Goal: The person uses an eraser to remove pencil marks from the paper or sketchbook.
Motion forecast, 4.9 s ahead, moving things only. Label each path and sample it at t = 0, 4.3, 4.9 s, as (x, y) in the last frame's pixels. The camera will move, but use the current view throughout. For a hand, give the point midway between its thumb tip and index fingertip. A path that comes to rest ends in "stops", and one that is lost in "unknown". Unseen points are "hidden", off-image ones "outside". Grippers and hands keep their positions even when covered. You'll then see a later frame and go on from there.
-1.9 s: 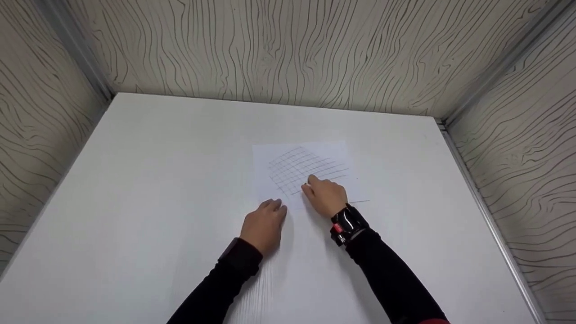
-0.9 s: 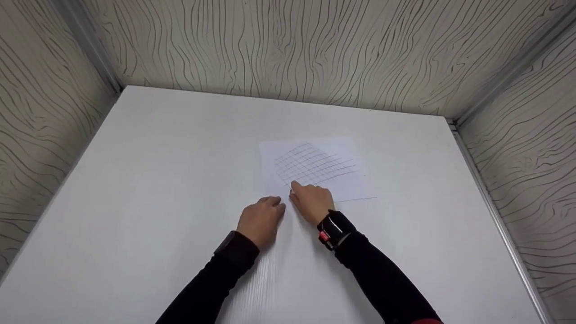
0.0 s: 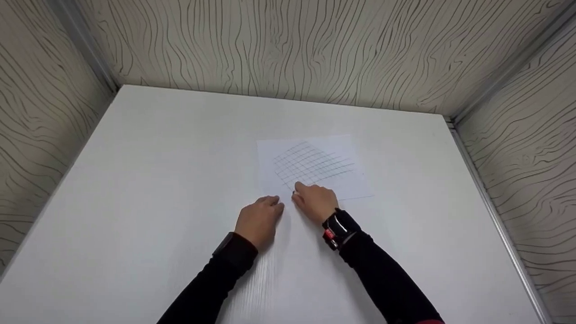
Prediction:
small white eraser: (294, 191) hidden (337, 182)

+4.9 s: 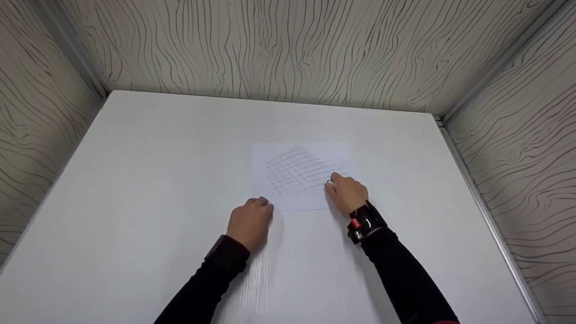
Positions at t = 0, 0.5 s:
small white eraser: (329, 182) (301, 186)
left hand: (272, 221) (287, 218)
right hand: (334, 193) (311, 197)

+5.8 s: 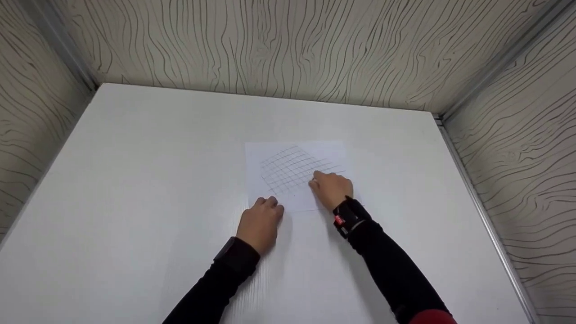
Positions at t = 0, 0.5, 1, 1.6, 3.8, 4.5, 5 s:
small white eraser: (313, 179) (290, 187) (291, 187) (340, 182) (326, 189) (343, 185) (347, 185)
left hand: (282, 223) (283, 221) (282, 222) (273, 225) (299, 228) stops
right hand: (321, 192) (302, 197) (302, 198) (346, 194) (332, 203) (348, 198) (351, 200)

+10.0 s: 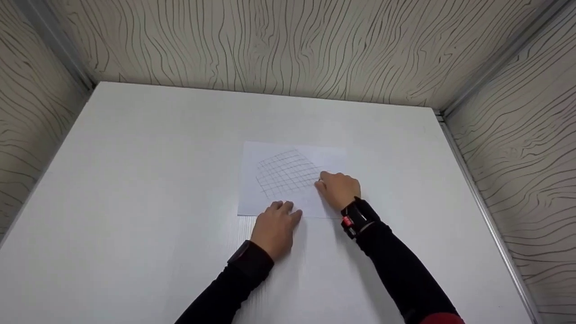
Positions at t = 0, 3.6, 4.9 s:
small white eraser: (320, 179) (302, 185) (316, 180)
left hand: (302, 226) (301, 226) (278, 216)
right hand: (330, 191) (314, 197) (324, 193)

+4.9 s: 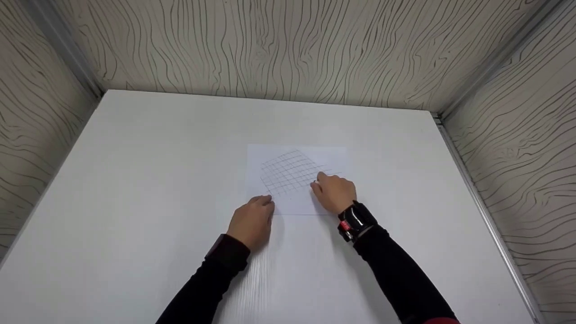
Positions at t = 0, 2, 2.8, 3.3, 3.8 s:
small white eraser: (316, 181) hidden (308, 178) (296, 183) (323, 169)

